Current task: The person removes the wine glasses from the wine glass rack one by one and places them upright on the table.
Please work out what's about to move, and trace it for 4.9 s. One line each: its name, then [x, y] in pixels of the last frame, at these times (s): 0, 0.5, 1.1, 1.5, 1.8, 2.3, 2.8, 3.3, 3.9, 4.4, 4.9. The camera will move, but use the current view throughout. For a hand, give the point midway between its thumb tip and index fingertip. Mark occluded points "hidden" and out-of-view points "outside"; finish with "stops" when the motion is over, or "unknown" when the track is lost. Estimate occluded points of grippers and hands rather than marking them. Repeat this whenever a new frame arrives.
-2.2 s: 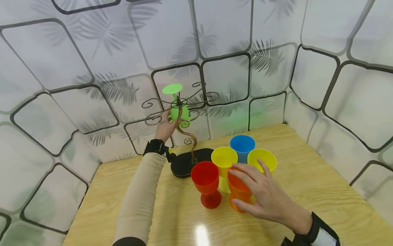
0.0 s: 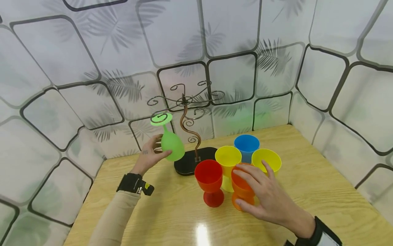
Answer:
green plastic wine glass: [170, 141] [172, 149] [172, 157] [176, 157] [183, 156] [199, 160] [207, 165] [217, 176] [219, 175] [224, 175] [236, 171]
left hand: [168, 142] [170, 151] [169, 159] [173, 159] [179, 159] [194, 160] [200, 163] [212, 171] [206, 166] [205, 167] [212, 164]
right hand: [233, 185] [233, 186] [233, 186] [232, 185] [228, 184] [222, 182] [217, 187] [220, 184] [221, 187] [229, 180] [235, 172]

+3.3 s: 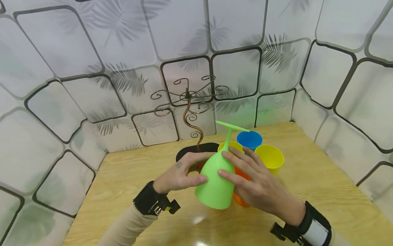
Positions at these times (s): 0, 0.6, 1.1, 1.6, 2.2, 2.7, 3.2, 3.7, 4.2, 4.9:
green plastic wine glass: [219, 172] [221, 171] [227, 170] [238, 167] [230, 174] [225, 185] [222, 193] stops
left hand: [216, 165] [210, 160] [210, 160] [216, 157] [214, 163] [215, 178] [214, 187] [215, 191] [215, 191] unknown
right hand: [224, 178] [225, 181] [233, 174] [239, 166] [234, 170] [229, 181] [225, 190] [223, 194] [224, 194] unknown

